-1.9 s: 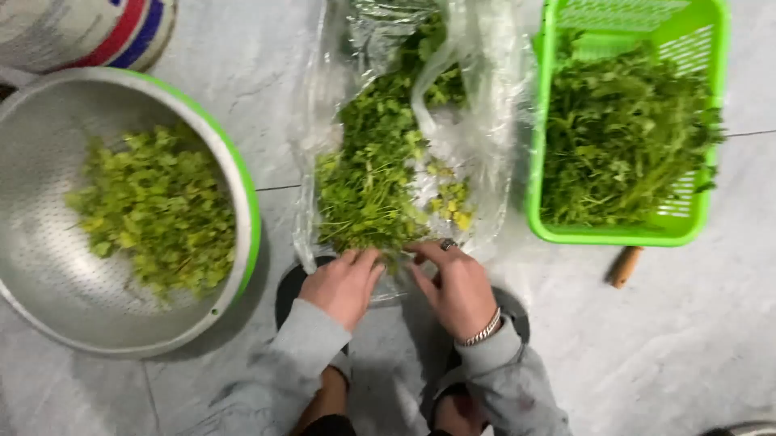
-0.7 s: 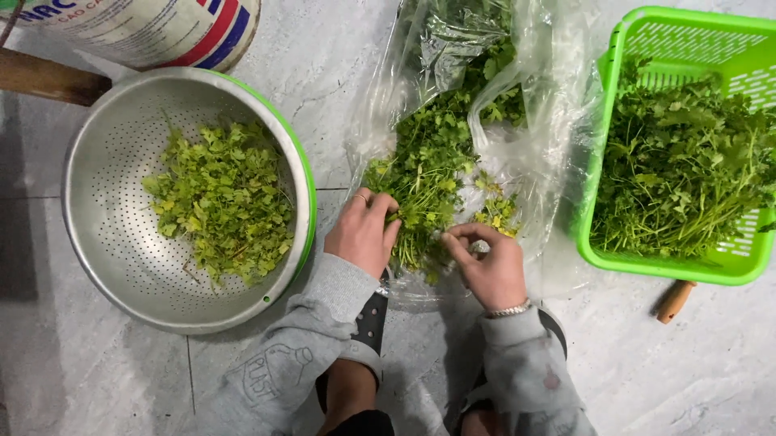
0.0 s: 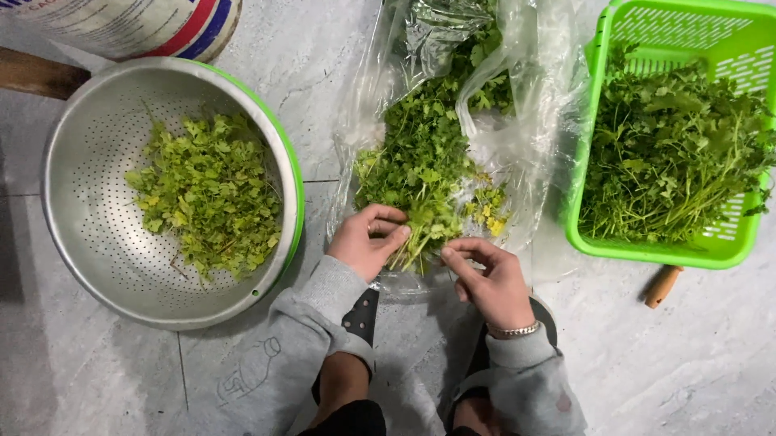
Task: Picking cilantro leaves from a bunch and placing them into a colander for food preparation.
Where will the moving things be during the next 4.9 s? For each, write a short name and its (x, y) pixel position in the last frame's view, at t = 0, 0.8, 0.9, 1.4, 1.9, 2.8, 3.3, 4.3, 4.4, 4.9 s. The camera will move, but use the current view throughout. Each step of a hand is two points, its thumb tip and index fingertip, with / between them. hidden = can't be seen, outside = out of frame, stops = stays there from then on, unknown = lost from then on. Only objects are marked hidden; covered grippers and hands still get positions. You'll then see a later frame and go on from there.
small bunch of cilantro: (427, 225) (441, 225) (444, 222) (456, 218) (460, 213) (495, 203) (564, 190) (523, 192) (521, 195) (513, 197)
left hand: (403, 233)/(398, 217) (425, 261)/(425, 248) (422, 257)/(422, 248) (442, 241)/(443, 244) (437, 240)/(434, 244) (376, 184)/(378, 177) (346, 164)/(347, 158) (480, 235)/(494, 243) (465, 224)/(488, 249) (469, 259)/(479, 248)
right hand: (446, 253)/(447, 250) (438, 248)/(437, 267) (444, 250)/(443, 268) (459, 261)/(443, 260) (467, 265)/(452, 272) (521, 246)/(501, 253) (573, 259)/(557, 258) (530, 256)/(506, 255) (531, 255)/(505, 254) (529, 240)/(500, 240)

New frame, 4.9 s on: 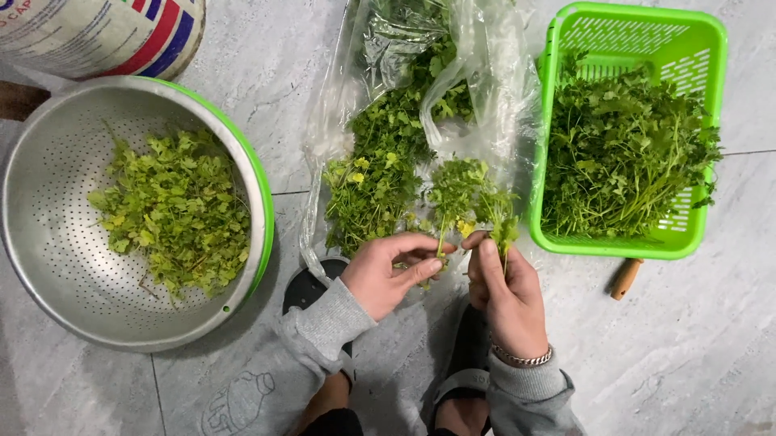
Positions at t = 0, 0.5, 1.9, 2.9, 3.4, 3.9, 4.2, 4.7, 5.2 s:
small bunch of cilantro: (475, 203) (531, 197) (465, 204) (471, 209) (468, 219) (476, 219) (480, 216) (499, 217) (492, 226)
left hand: (438, 265)/(447, 253) (409, 252)/(415, 238) (436, 234)/(439, 228) (417, 226)/(424, 223) (417, 229)/(426, 221) (423, 242)/(424, 237) (384, 184)/(377, 178) (424, 243)/(426, 236) (452, 251)/(455, 240)
right hand: (493, 243)/(466, 245) (567, 233)/(533, 239) (450, 246)/(447, 242) (460, 247)/(453, 239) (448, 274)/(446, 270) (457, 275)/(455, 270) (468, 275)/(467, 272) (486, 278)/(482, 272) (482, 282)/(474, 278)

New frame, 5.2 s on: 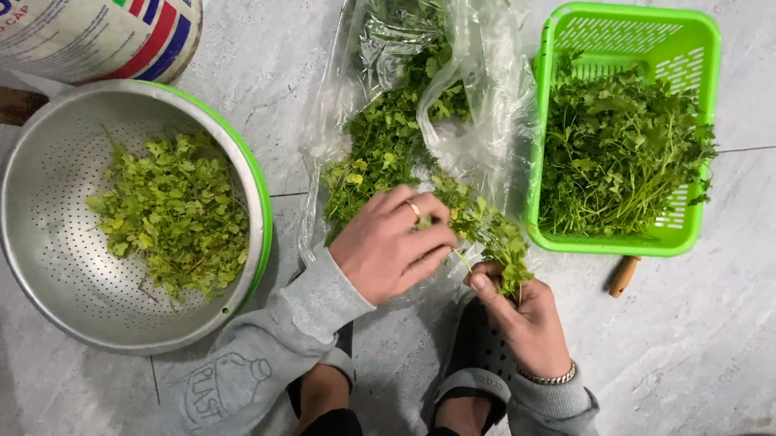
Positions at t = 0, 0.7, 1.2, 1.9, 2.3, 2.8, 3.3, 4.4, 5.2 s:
small bunch of cilantro: (485, 225) (487, 214) (449, 222) (410, 211) (404, 207) (370, 200) (368, 201) (393, 217) (408, 222)
left hand: (445, 251)/(448, 240) (382, 209)/(398, 219) (455, 255)/(454, 265) (432, 240)/(430, 260) (422, 235)/(438, 235) (381, 213)/(403, 212) (378, 212)/(397, 213) (402, 222)/(401, 253) (418, 244)/(422, 273)
right hand: (477, 282)/(469, 278) (478, 261)/(462, 271) (438, 289)/(438, 284) (435, 290)/(449, 280) (461, 274)/(464, 267) (490, 272)/(482, 268) (485, 270)/(489, 249) (450, 272)/(451, 261) (427, 290)/(428, 288)

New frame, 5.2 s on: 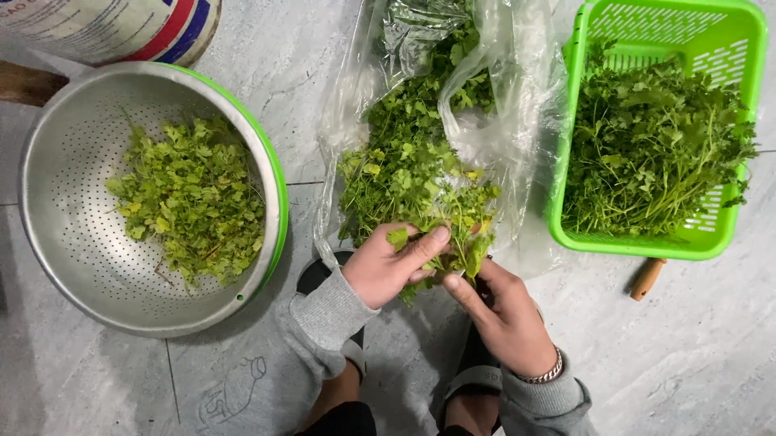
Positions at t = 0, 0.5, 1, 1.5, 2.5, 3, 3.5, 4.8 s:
small bunch of cilantro: (432, 213) (436, 210) (434, 211) (416, 211) (372, 199) (421, 210) (408, 207) (407, 202)
left hand: (443, 237)/(444, 267) (443, 249)/(421, 253) (445, 246)/(456, 223) (429, 232)/(440, 224) (367, 186)/(390, 198) (460, 256)/(445, 241) (443, 230)/(422, 220) (442, 247)/(423, 215)
right hand: (449, 285)/(448, 283) (472, 273)/(452, 253) (479, 268)/(453, 259) (492, 266)/(462, 269) (524, 259)/(499, 270) (462, 280)/(441, 277) (465, 278)/(441, 281) (491, 264)/(471, 255)

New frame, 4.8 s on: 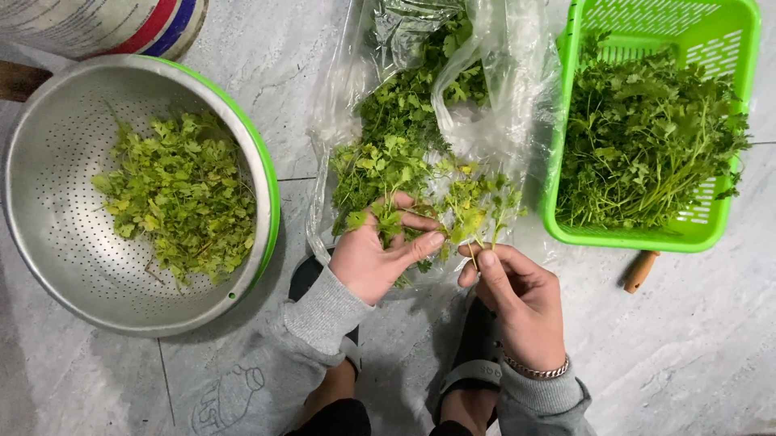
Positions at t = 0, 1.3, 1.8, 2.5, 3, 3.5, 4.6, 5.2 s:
small bunch of cilantro: (400, 196) (398, 199) (385, 198) (389, 193) (409, 200) (415, 200) (447, 206) (417, 194)
left hand: (436, 242)/(417, 209) (437, 252)/(438, 242) (415, 229)/(419, 228) (424, 230)/(418, 250) (445, 248)/(429, 266) (446, 241)/(429, 243) (437, 245)/(435, 225) (419, 225)/(418, 197)
right hand: (486, 258)/(466, 249) (512, 254)/(494, 241) (526, 254)/(506, 242) (535, 256)/(511, 243) (488, 261)/(469, 244) (487, 258)/(465, 244) (478, 257)/(458, 253) (478, 255)/(457, 242)

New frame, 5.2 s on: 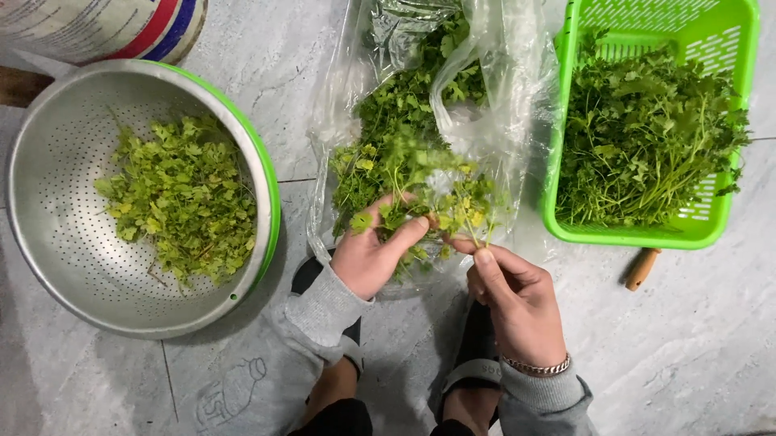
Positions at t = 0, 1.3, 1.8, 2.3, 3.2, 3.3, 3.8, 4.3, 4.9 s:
small bunch of cilantro: (420, 196) (421, 205) (476, 189) (639, 188) hidden hidden hidden hidden hidden
short cilantro sprig: hidden hidden hidden hidden hidden hidden (400, 239) (401, 230) (422, 227)
left hand: (422, 227)/(421, 199) (426, 245)/(420, 233) (480, 229)/(487, 222) (666, 205)/(643, 185) (401, 165)/(401, 177) (383, 184)/(379, 183) (388, 233)/(390, 214) (391, 215)/(390, 206) (410, 227)/(410, 210)
right hand: (481, 257)/(459, 244) (503, 260)/(488, 239) (604, 249)/(592, 229) (636, 269)/(659, 244) (617, 221)/(633, 195) (631, 219)/(650, 201) (416, 254)/(420, 244) (421, 250)/(420, 235) (431, 255)/(426, 251)

